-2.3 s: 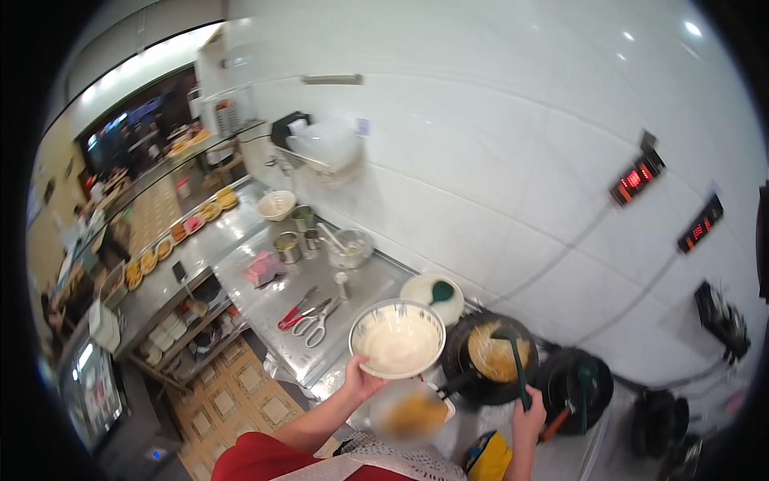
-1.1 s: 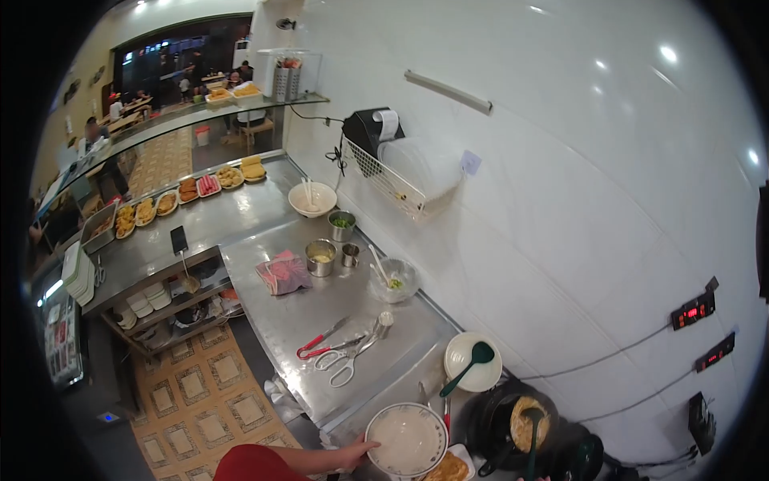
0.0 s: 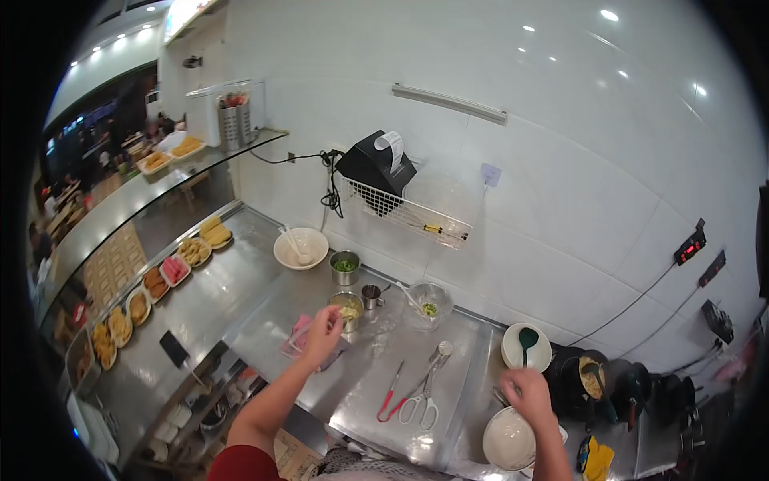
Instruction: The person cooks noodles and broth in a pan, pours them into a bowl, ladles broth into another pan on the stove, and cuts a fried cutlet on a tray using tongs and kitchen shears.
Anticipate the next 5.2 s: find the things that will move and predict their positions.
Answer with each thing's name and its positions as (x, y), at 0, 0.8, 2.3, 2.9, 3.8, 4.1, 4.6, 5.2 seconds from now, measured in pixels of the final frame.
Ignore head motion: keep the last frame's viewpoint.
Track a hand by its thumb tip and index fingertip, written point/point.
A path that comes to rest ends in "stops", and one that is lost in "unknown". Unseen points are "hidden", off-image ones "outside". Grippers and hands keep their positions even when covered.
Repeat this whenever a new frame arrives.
white paper receipt: (390, 147) (416, 164) (438, 277) (430, 263) (388, 200) (368, 180) (368, 167) (361, 189)
left hand: (338, 324)/(337, 312) (374, 180)/(375, 149) (411, 292)/(424, 292) (408, 282)/(413, 290) (382, 206)/(386, 206) (361, 187)/(368, 182) (356, 197)/(370, 195) (348, 211)/(365, 211)
right hand: (503, 386)/(506, 378) (435, 150)/(438, 150) (454, 231)/(458, 232) (438, 219)/(439, 219) (408, 120)/(407, 132) (364, 150)/(375, 180) (354, 153)/(362, 143) (345, 156)/(346, 157)

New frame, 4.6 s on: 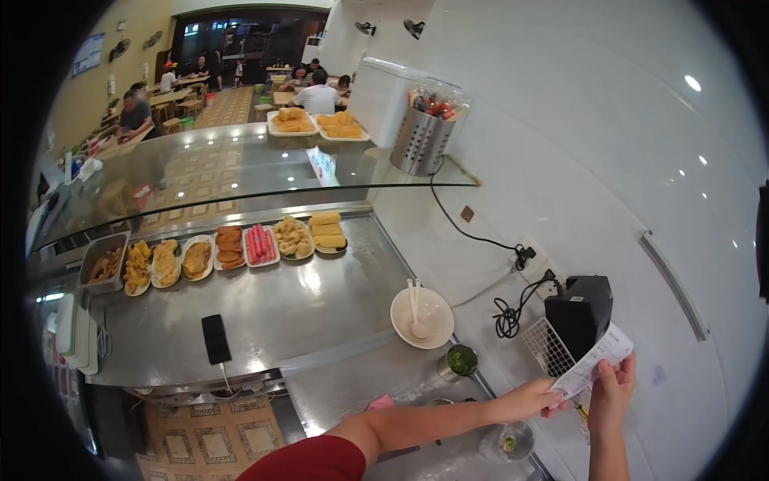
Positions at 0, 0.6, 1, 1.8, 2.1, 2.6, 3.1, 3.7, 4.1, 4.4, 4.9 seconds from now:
white paper receipt: (594, 363) (584, 413) (595, 417) (632, 328) (643, 313) stops
left hand: (564, 394)/(573, 390) (555, 423)/(566, 422) (575, 424)/(571, 418) (545, 414)/(552, 399) (495, 438)/(501, 430) (474, 437)/(479, 431) outside outside outside outside outside
right hand: (604, 361)/(613, 343) (608, 385)/(599, 369) (636, 386)/(621, 388) (646, 317)/(642, 320) (656, 305)/(652, 306) (665, 301)/(661, 307) outside/(639, 469) unknown

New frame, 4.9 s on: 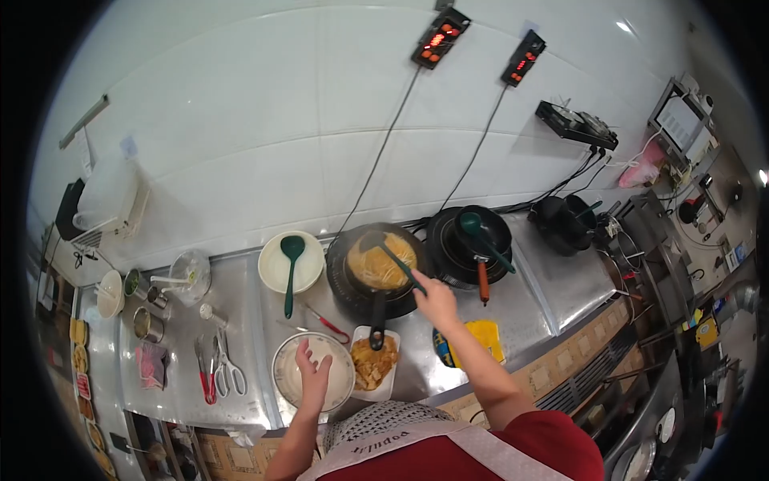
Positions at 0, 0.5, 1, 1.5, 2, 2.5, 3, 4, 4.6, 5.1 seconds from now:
dark green ladle: (392, 257) (433, 274) (416, 263) (412, 277) (406, 263) (413, 286) (402, 269) (411, 272) (413, 274) (413, 258)
left hand: (329, 360)/(306, 342) (352, 349)/(344, 341) (376, 306)/(388, 308) stops
right hand: (417, 293)/(415, 272) (465, 304)/(457, 287) (441, 287)/(438, 272) (443, 305)/(436, 287) (417, 289)/(418, 270) (450, 310)/(441, 294) (430, 290)/(423, 274) (435, 296)/(429, 280) (451, 300)/(440, 286) (438, 283)/(434, 269)

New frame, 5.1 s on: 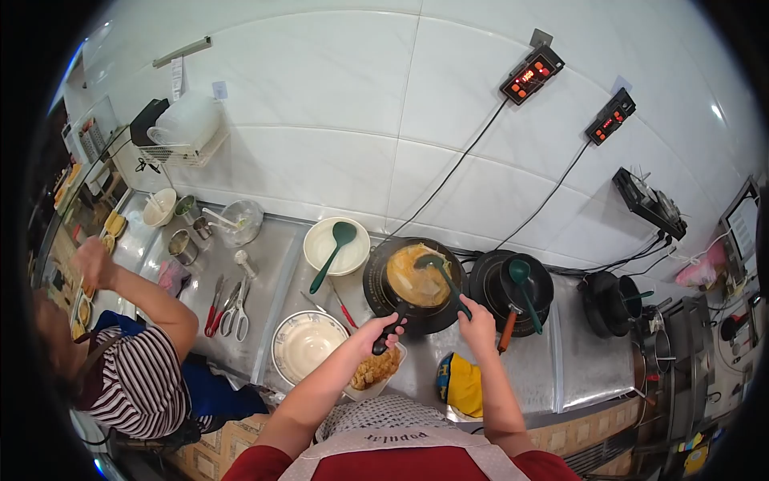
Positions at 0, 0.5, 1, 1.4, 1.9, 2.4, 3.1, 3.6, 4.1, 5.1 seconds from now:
dark green ladle: (447, 281) (432, 294) (442, 275) (430, 297) (440, 304) (440, 271) (444, 305) (433, 278) (451, 305) (445, 297)
right hand: (461, 314)/(463, 299) (448, 333)/(454, 316) (454, 314)/(458, 295) (445, 334)/(446, 314) (457, 338)/(457, 320) (446, 309)/(452, 292) (461, 343)/(459, 324) (440, 313)/(444, 294) (469, 339)/(470, 322) (461, 333)/(462, 315)

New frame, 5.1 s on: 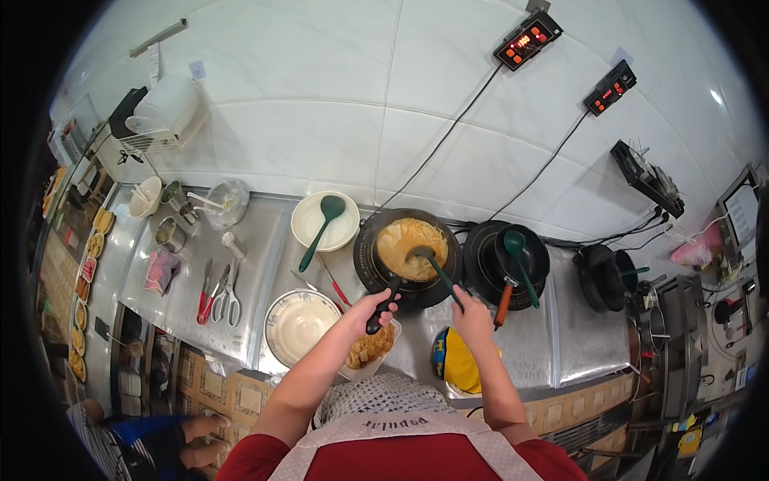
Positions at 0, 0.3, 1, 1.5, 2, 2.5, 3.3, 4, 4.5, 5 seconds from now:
dark green ladle: (439, 271) (427, 260) (406, 264) (354, 291) (332, 308) (335, 328) (319, 350) (372, 319) (440, 253) (340, 302)
black saucepan with black handle: (412, 248) (410, 248) (404, 252) (309, 300) (255, 331) (259, 318) (267, 313) (349, 279) (409, 240) (316, 265)
left hand: (388, 291)/(396, 298) (392, 293)/(403, 297) (393, 308)/(391, 307) (311, 381)/(310, 375) (289, 402)/(281, 397) (295, 394)/(287, 390) (293, 398)/(278, 388) (332, 368)/(332, 361) (390, 308)/(387, 305) (309, 358)/(311, 347)
right hand: (456, 308)/(457, 289) (425, 298)/(434, 276) (415, 278)/(418, 275) (379, 265)/(368, 279) (353, 287)/(347, 297) (351, 340)/(348, 330) (358, 376)/(346, 375) (426, 321)/(406, 317) (458, 257)/(470, 264) (380, 330)/(358, 314)

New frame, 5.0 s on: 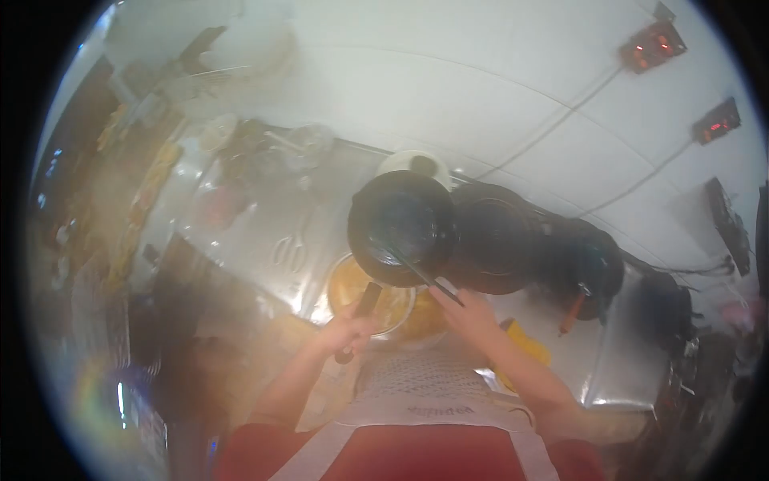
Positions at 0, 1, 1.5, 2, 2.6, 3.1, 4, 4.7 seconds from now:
dark green ladle: (421, 273) (377, 298) (505, 254) stops
black saucepan with black handle: (402, 228) (334, 262) (379, 262) (503, 240) stops
white tray with fried cutlet: (423, 314) (423, 314) (423, 314) (423, 314) (423, 314) (428, 317) (328, 359) (350, 306)
red-handled metal tongs: (409, 253) (409, 253) (409, 253) (409, 253) (409, 253) (409, 253) (438, 309) (376, 334)
left hand: (374, 326)/(378, 313) (334, 353)/(323, 341) (362, 353)/(363, 347) (471, 299)/(464, 301) (439, 323)/(440, 327) (399, 341)/(397, 338) (315, 400)/(308, 384) (336, 342)/(331, 327)
right hand: (454, 310)/(437, 289) (414, 337)/(402, 318) (443, 314)/(433, 298) (657, 104)/(676, 77) (671, 94)/(673, 70) (495, 349)/(494, 345) (439, 328)/(447, 311) (385, 353)/(391, 325)

